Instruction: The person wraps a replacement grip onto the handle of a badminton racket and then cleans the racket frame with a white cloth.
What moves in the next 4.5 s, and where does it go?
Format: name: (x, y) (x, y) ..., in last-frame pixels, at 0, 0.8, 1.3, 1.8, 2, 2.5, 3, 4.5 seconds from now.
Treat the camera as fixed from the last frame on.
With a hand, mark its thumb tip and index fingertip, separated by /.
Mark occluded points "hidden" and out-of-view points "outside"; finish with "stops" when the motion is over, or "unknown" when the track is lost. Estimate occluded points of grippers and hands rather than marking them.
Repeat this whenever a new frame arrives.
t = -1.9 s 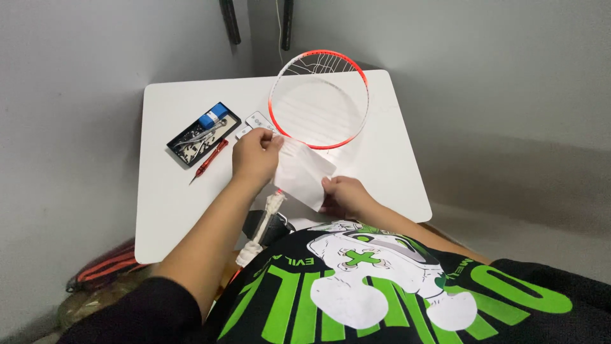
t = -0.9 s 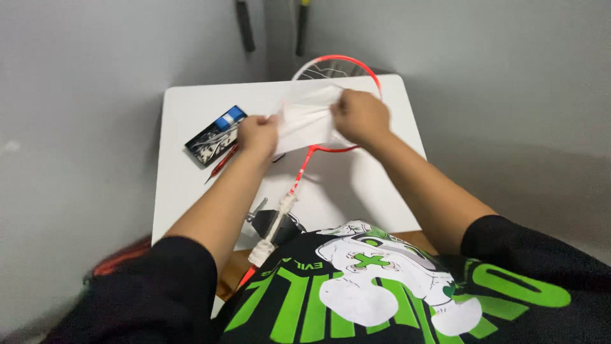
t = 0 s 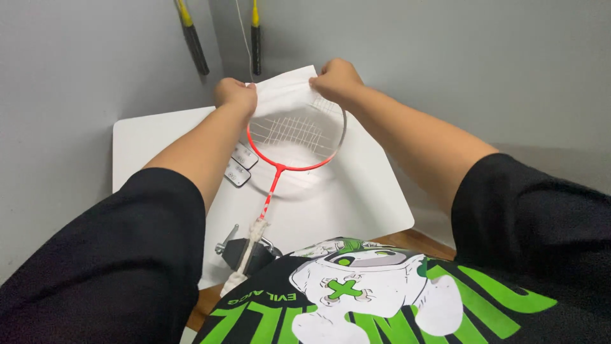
white cloth: (284, 92) (309, 91) (318, 100) (309, 136) (296, 148) (280, 155) (290, 166) (286, 173)
left hand: (255, 86)/(247, 89) (280, 72)/(273, 70) (293, 77)/(290, 78) (292, 106)/(286, 107) (279, 117)/(272, 116) (263, 122)/(254, 122) (261, 147)/(254, 147) (249, 154)/(249, 166)
right hand: (312, 81)/(321, 83) (336, 94)/(342, 101) (345, 115)/(347, 122) (331, 149)/(330, 161) (317, 162)/(312, 170) (299, 165)/(299, 171) (322, 162)/(322, 160) (314, 165)/(312, 172)

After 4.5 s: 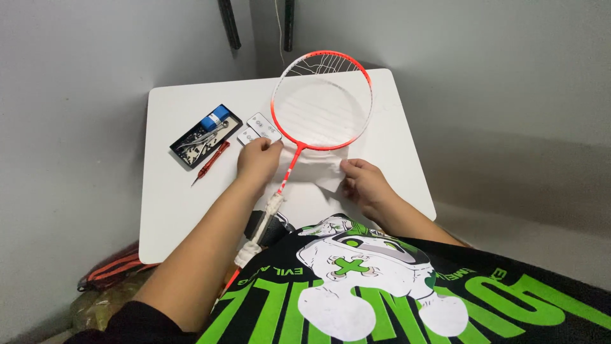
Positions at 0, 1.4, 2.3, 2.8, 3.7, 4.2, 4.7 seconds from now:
white cloth: (315, 166) (311, 165) (305, 159) (297, 140) (308, 102) (336, 101) (350, 118)
left hand: (280, 143)/(278, 154) (282, 141)/(282, 152) (273, 118)/(274, 133) (265, 102)/(268, 112) (308, 57)/(301, 61) (361, 58)/(350, 59) (381, 79)/(373, 76)
right hand: (344, 161)/(341, 167) (342, 148)/(340, 151) (327, 155)/(331, 158) (321, 137)/(320, 147) (337, 110)/(317, 109) (350, 120)/(353, 130) (358, 142)/(362, 150)

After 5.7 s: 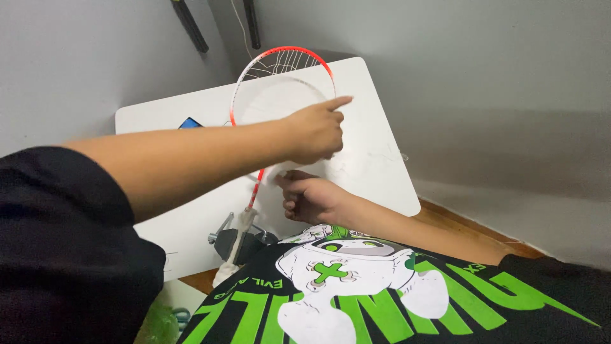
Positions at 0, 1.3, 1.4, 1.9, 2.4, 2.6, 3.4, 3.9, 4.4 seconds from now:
white cloth: (298, 169) (289, 187) (288, 191) (210, 214) (317, 245) (262, 224) (278, 181) (264, 175) (262, 176)
left hand: (325, 155)/(320, 151) (240, 192)/(241, 183) (246, 203)/(246, 194) (260, 176)/(265, 154) (170, 151)/(180, 141) (217, 168)/(220, 160) (240, 160)/(265, 162) (237, 170)/(233, 158) (224, 158)/(220, 153)
right hand: (280, 179)/(288, 182) (317, 148)/(308, 151) (305, 151)/(295, 151) (250, 241)/(238, 227) (342, 179)/(326, 195) (255, 156)/(251, 171) (292, 147)/(295, 148) (290, 143)/(290, 149) (295, 148)/(296, 151)

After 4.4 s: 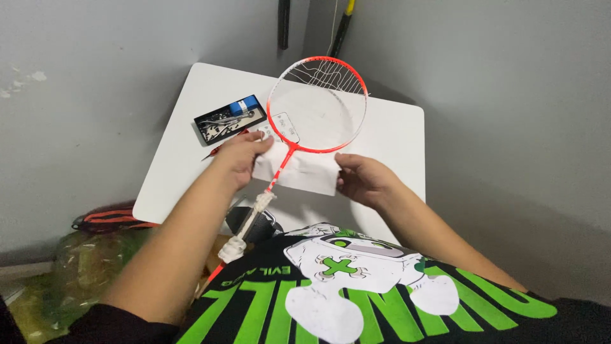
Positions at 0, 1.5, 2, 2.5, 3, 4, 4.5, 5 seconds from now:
white cloth: (299, 170) (322, 167) (320, 165) (286, 170) (300, 175) (290, 167) (294, 166) (280, 145)
left hand: (272, 140)/(268, 135) (285, 153)/(293, 146) (282, 150)/(289, 141) (258, 136)/(246, 120) (286, 159)/(282, 143) (274, 141)/(266, 122) (278, 145)/(270, 127) (276, 130)/(266, 112)
right hand: (340, 156)/(340, 160) (360, 143)/(353, 145) (357, 142)/(348, 145) (321, 159)/(319, 164) (316, 153)/(314, 156) (307, 160)/(306, 168) (308, 158)/(307, 165) (309, 170)/(302, 173)

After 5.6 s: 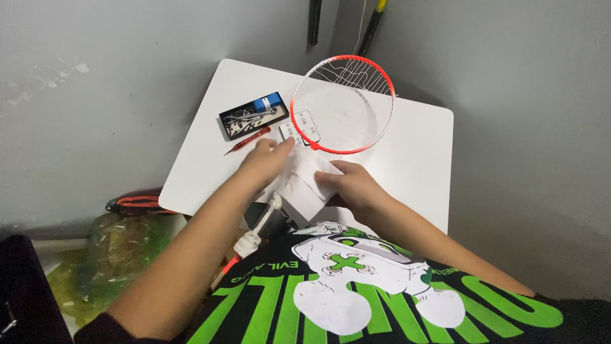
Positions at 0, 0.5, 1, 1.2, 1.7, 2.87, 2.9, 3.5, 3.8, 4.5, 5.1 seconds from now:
white cloth: (305, 182) (309, 186) (300, 174) (294, 172) (297, 177) (309, 177) (309, 178) (307, 177) (309, 175) (313, 164) (316, 158)
left hand: (290, 143)/(281, 143) (298, 152)/(305, 166) (273, 146)/(276, 152) (262, 126)/(285, 141) (275, 149)/(274, 155) (289, 151)/(284, 153) (290, 150)/(284, 152) (286, 148)/(282, 150) (288, 148)/(284, 150) (286, 126)/(281, 130) (291, 123)/(285, 127)
right hand: (317, 174)/(317, 168) (317, 181)/(314, 182) (329, 173)/(327, 182) (326, 165)/(322, 175) (330, 169)/(329, 181) (330, 170)/(333, 183) (330, 170)/(333, 184) (328, 169)/(329, 183) (328, 168)/(328, 183) (345, 161)/(340, 173) (347, 156)/(344, 169)

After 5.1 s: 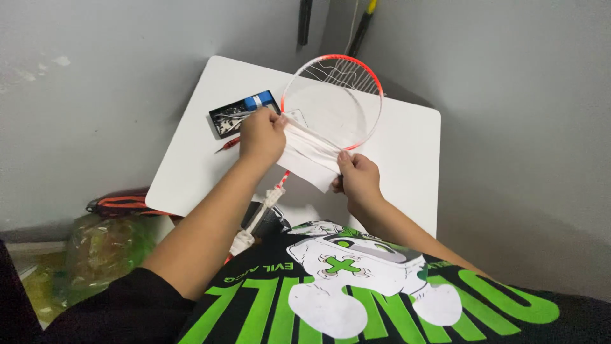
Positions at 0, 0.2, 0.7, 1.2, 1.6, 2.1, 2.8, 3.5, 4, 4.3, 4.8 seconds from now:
white cloth: (309, 155) (309, 158) (308, 159) (306, 170) (296, 177) (297, 177) (294, 174) (304, 157) (321, 162) (350, 171) (362, 177)
left hand: (284, 119)/(278, 123) (283, 125)/(276, 130) (286, 124)/(278, 127) (284, 141)/(278, 144) (277, 150)/(270, 154) (283, 150)/(275, 154) (285, 149)/(278, 148) (292, 121)/(285, 123) (311, 122)/(305, 122) (348, 140)/(341, 141) (359, 147)/(353, 148)
right hand: (340, 153)/(337, 166) (340, 153)/(336, 164) (338, 156)/(335, 166) (330, 164)/(330, 176) (319, 169)/(321, 181) (318, 173)/(323, 187) (314, 175)/(316, 189) (333, 162)/(336, 176) (353, 169)/(349, 177) (371, 195)/(363, 204) (381, 198)/(374, 210)

